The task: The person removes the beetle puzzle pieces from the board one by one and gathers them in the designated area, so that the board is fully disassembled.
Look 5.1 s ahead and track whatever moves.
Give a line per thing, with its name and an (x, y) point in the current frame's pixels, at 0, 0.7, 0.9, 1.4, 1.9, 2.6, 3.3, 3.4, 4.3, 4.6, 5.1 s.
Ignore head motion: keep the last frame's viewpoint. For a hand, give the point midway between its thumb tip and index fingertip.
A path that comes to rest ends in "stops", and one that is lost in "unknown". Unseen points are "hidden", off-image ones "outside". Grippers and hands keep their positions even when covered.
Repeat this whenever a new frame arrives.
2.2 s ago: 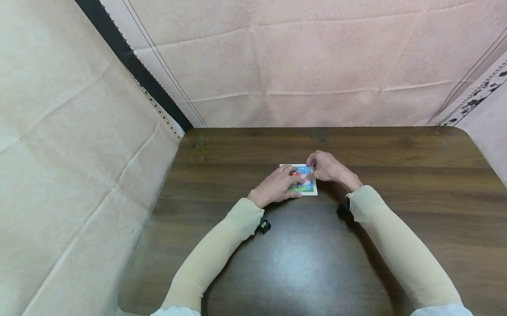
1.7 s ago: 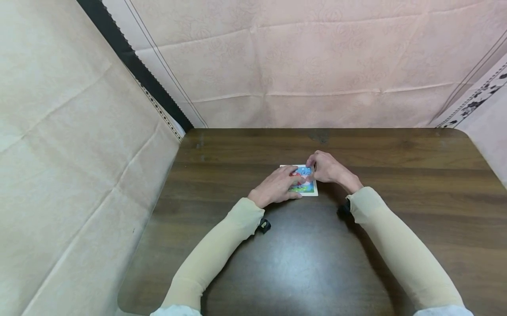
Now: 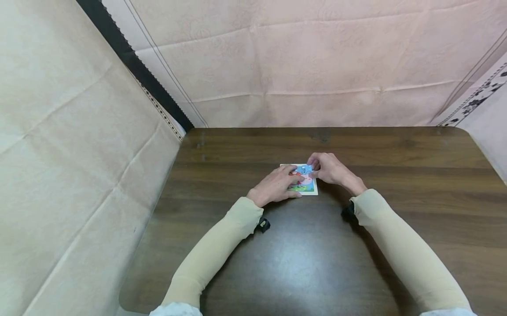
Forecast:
light blue corner puzzle piece: (307, 169) (308, 169) (308, 169) (317, 168) (336, 165) (353, 163) (357, 163) stops
left hand: (301, 188) (289, 180) stops
right hand: (308, 171) (307, 171) (308, 170) (318, 169) (336, 166) (354, 165) (357, 163) (359, 163) (360, 163) (351, 162) (323, 173)

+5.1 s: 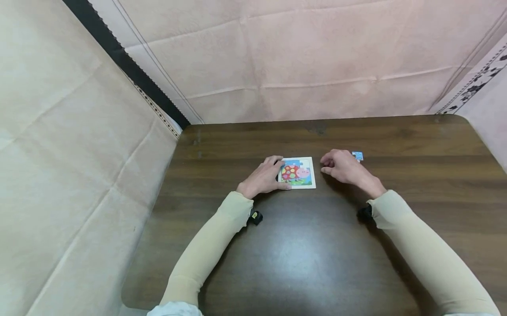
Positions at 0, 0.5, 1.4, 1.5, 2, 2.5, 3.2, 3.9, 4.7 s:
pink beetle face puzzle piece: (304, 173) (304, 173) (304, 172) (304, 172) (306, 170) (317, 166) (331, 162) (357, 158) (363, 166)
right hand: (320, 167) (304, 173) (304, 171) (304, 171) (308, 171) (319, 169) (334, 164) (360, 160) (365, 168)

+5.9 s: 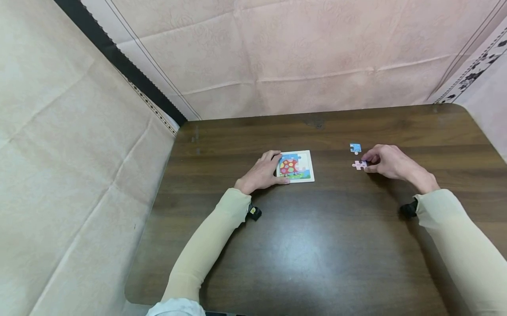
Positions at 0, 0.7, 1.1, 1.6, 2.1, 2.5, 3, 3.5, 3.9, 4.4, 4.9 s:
blue and green corner puzzle piece: (306, 175) (306, 175) (306, 175) (306, 175) (305, 175) (304, 174) (304, 173) (304, 173) (309, 173) (324, 174) (340, 178)
right hand: (362, 166) (336, 158) (311, 170) (304, 173) (303, 176) (304, 175) (304, 175) (304, 174) (309, 175) (324, 176) (341, 180)

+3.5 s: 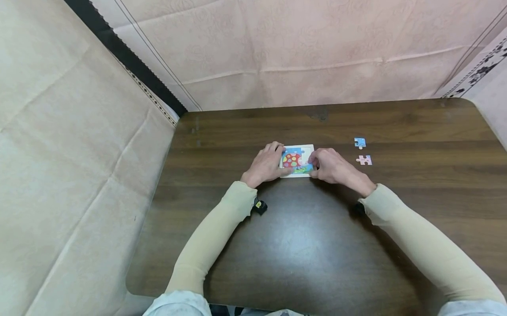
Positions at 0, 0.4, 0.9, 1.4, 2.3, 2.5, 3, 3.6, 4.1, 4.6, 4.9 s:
blue and green corner puzzle piece: (307, 168) (312, 168) (328, 170) (344, 174) (363, 178) stops
right hand: (307, 169) (312, 170) (328, 172) (345, 176) (363, 182) (365, 181) (367, 183) (367, 182) (361, 173) (341, 170) (319, 165)

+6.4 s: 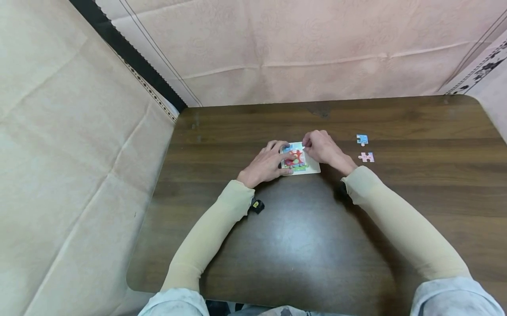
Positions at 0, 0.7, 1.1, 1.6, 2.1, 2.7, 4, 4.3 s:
blue edge puzzle piece with side tabs: (298, 147) (303, 145) (320, 142) (335, 140) (337, 140) (339, 140) (343, 140) (343, 140)
right hand: (303, 147) (308, 146) (324, 143) (340, 141) (342, 141) (344, 141) (336, 141) (314, 152)

